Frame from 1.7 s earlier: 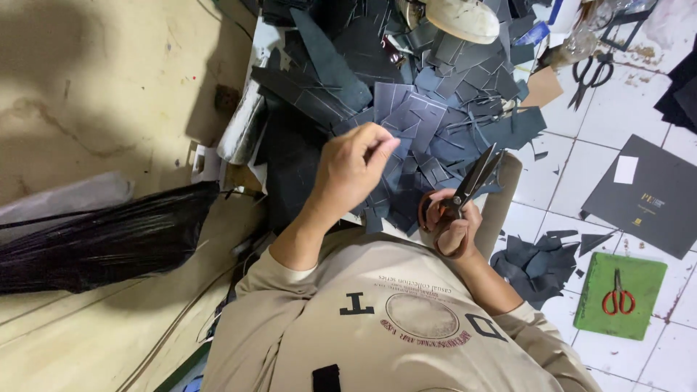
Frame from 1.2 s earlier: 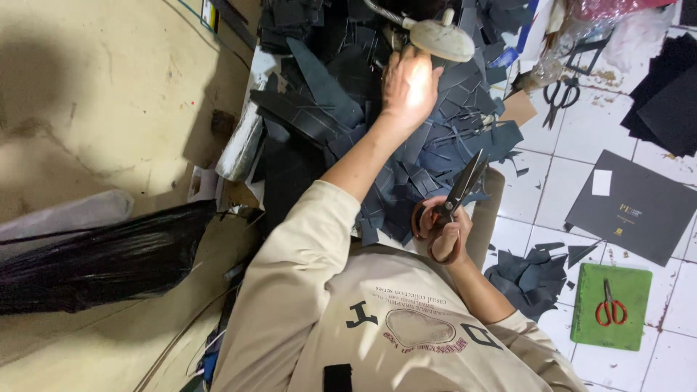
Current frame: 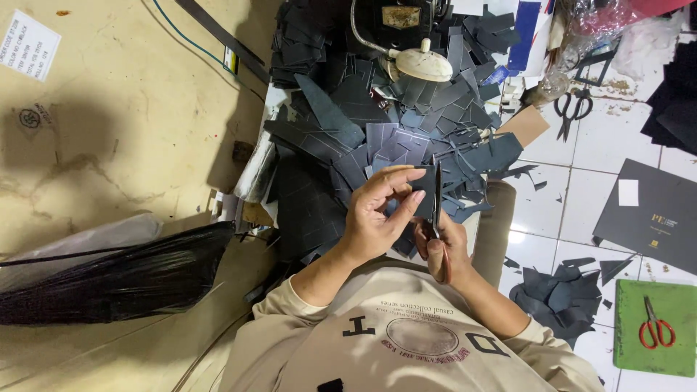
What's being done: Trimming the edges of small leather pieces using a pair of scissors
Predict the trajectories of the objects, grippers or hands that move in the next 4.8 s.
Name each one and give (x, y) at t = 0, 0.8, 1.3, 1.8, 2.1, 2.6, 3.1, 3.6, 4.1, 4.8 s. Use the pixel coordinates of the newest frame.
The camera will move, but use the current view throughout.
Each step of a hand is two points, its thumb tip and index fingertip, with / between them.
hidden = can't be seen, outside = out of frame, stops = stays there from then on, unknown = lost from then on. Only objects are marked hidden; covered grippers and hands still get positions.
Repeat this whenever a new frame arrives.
large scissors with reddish-brown handles: (436, 212) (456, 211) (452, 219) (456, 223) (461, 223) (493, 220) (501, 203) (491, 199) (453, 192) (458, 189)
small dark leather rectangle: (423, 191) (418, 145) hidden hidden hidden hidden hidden hidden hidden hidden
narrow dark leather strip: hidden hidden hidden hidden hidden hidden (429, 222) (419, 213) (400, 189) (399, 208)
left hand: (422, 194)/(423, 171) (418, 153)/(408, 124) (400, 123)/(393, 124) (390, 199)/(387, 175) (357, 195)/(356, 183) (418, 177)/(415, 178) (415, 186)/(416, 192) (403, 209)/(406, 205) (389, 193)/(378, 154) (394, 242)/(391, 224)
right hand: (434, 242)/(414, 227) (463, 231)/(430, 213) (460, 237)/(430, 219) (464, 238)/(434, 217) (470, 242)/(441, 218) (510, 235)/(475, 212) (490, 203)/(480, 195) (492, 205)/(467, 195) (435, 195)/(434, 197) (437, 191)/(439, 194)

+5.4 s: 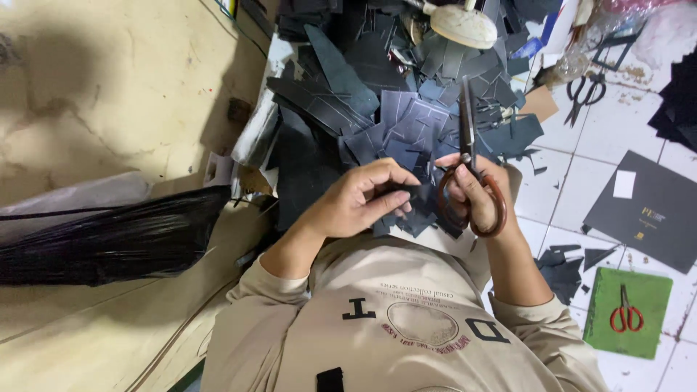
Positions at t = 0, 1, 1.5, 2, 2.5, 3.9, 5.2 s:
large scissors with reddish-brown handles: (468, 162) (484, 172) (433, 209) (428, 203) (430, 204) (456, 180) (440, 212)
narrow dark leather strip: (408, 200) (379, 153) (395, 158) (393, 164) (398, 164) (409, 185) (396, 175)
left hand: (406, 196)/(416, 183) (388, 160)/(393, 135) (402, 161)/(407, 142) (404, 165)/(412, 150) (407, 166)/(415, 149) (419, 194)/(432, 170) (398, 167)/(409, 167)
right hand: (463, 164)/(446, 164) (473, 178)/(455, 173) (435, 237)/(410, 211) (425, 227)/(409, 200) (430, 231)/(409, 206) (433, 185)/(431, 185) (441, 232)/(419, 208)

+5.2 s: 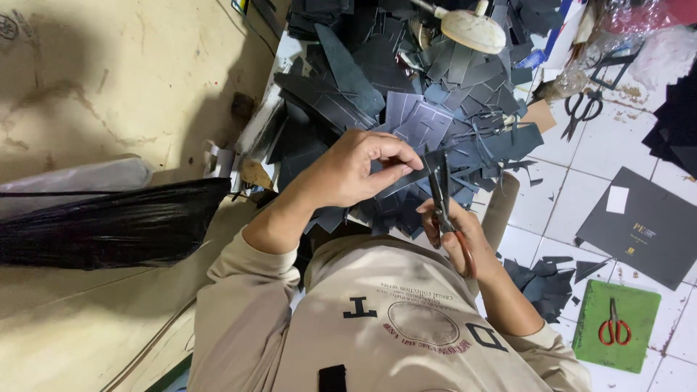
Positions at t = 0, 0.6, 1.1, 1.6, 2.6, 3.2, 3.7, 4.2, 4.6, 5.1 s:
large scissors with reddish-brown handles: (443, 216) (440, 217) (440, 214) (438, 215) (456, 211) (460, 210) (459, 204) (461, 199) (461, 197) (459, 190)
narrow dark leather strip: (403, 176) (404, 187) (406, 186) (407, 188) (400, 153) outside hidden hidden hidden hidden
flared dark leather piece with marked lines: (390, 181) (390, 181) (390, 181) (390, 181) (390, 181) (390, 181) (390, 181) (367, 160) (375, 169) (402, 150)
left hand: (406, 168)/(418, 169) (407, 182)/(419, 184) (409, 182)/(422, 185) (410, 183)/(423, 187) (399, 145)/(401, 122) outside (370, 148)/(357, 135) (379, 166)/(364, 131) (389, 153)/(384, 132) (377, 122)/(373, 110)
right hand: (444, 235)/(421, 210) (434, 244)/(418, 209) (442, 239)/(421, 216) (440, 242)/(422, 222) (464, 226)/(433, 210) (471, 223)/(440, 207) (469, 216)/(438, 200) (469, 208)/(441, 197) (460, 204)/(439, 196) (452, 193)/(438, 191)

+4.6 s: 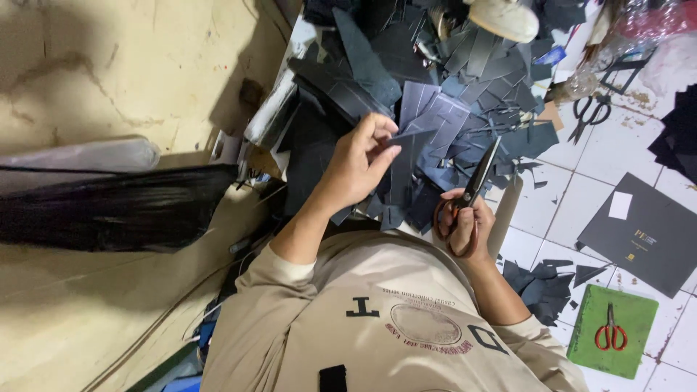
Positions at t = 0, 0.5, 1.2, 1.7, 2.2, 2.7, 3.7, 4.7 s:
large scissors with reddish-brown handles: (467, 199) (465, 192) (473, 183) (440, 205) (444, 204) (443, 200) (448, 202) (453, 205)
flared dark leather piece with marked lines: (401, 167) (429, 148) (430, 109) (411, 74) (439, 70) (464, 57) (488, 79) (521, 121)
left hand: (398, 151)/(394, 129) (388, 119)/(384, 107) (428, 171)/(431, 145) (423, 151)/(421, 126) (430, 155)/(426, 132) (422, 152)/(417, 140) (434, 170)/(439, 139) (425, 170)/(434, 163)
right hand: (467, 206)/(444, 197) (459, 195)/(444, 192) (454, 181)/(447, 185) (438, 230)/(417, 199) (435, 226)/(422, 198) (439, 229)/(422, 206) (440, 231)/(428, 206) (441, 225)/(431, 216)

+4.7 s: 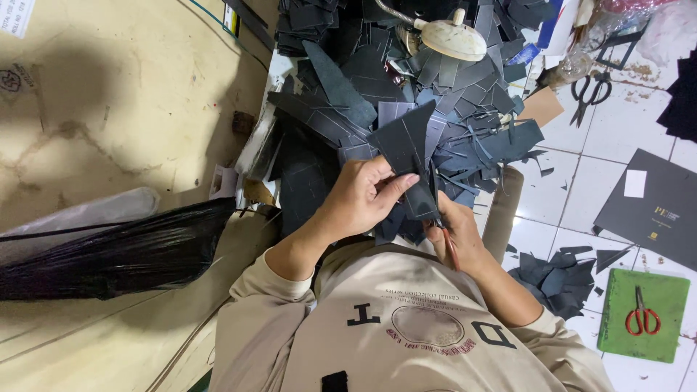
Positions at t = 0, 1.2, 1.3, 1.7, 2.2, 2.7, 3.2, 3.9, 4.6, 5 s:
large scissors with reddish-brown handles: (438, 211) (435, 214) (438, 213) (438, 216) (442, 210) (444, 212) (443, 212) (445, 212) (469, 195) (479, 186)
flared dark leather piece with marked lines: (411, 156) (416, 175) (418, 179) (420, 180) (425, 190) (429, 194) (430, 195) (433, 202) (433, 209) (430, 197)
left hand: (406, 180)/(414, 173) (406, 172)/(413, 162) (408, 180)/(415, 171) (411, 178)/(418, 169) (417, 183)/(422, 180) (423, 174)/(424, 180) (421, 172)/(422, 180) (429, 183)/(428, 190) (425, 185)/(428, 190) (420, 165)/(421, 163)
right hand: (427, 233)/(420, 224) (428, 237)/(423, 232) (430, 233)/(421, 227) (434, 234)/(423, 231) (437, 235)/(426, 225) (441, 234)/(423, 224) (440, 229)/(421, 217) (440, 233)/(423, 222) (473, 207)/(443, 198) (503, 191)/(453, 182)

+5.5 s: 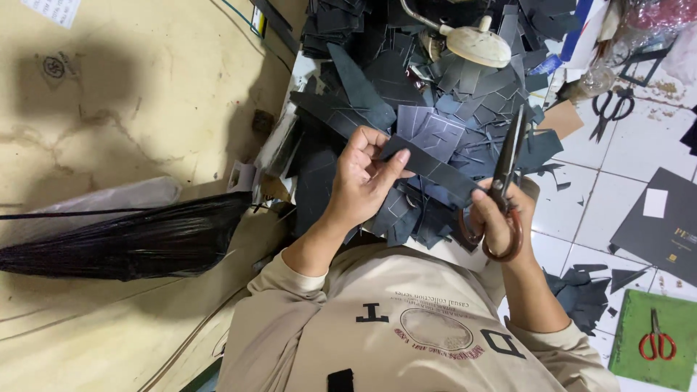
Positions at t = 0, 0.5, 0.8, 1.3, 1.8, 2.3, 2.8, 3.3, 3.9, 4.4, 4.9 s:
large scissors with reddish-brown handles: (498, 193) (522, 173) (448, 227) (438, 201) (441, 200) (442, 199) (464, 188) (471, 181) (439, 205) stops
flared dark leather piece with marked lines: (431, 170) (427, 149) (437, 144) (423, 163) (424, 163) (408, 169) (425, 157) (423, 152) stops
left hand: (405, 154)/(394, 143) (400, 159)/(405, 150) (412, 153)/(416, 141) (424, 157)/(426, 155) (426, 159)/(429, 160) (426, 161)/(430, 162) (422, 159)/(424, 133) (422, 155)/(426, 134) (423, 156)/(424, 126) (425, 159)/(424, 130) (425, 158)/(425, 133)
right hand: (478, 190)/(474, 195) (515, 173)/(498, 166) (453, 244)/(426, 228) (433, 226)/(418, 192) (436, 226)/(420, 197) (438, 224)/(422, 205) (446, 192)/(436, 184) (457, 180)/(445, 185) (433, 223)/(417, 196) (435, 220)/(418, 193) (439, 221)/(420, 197)

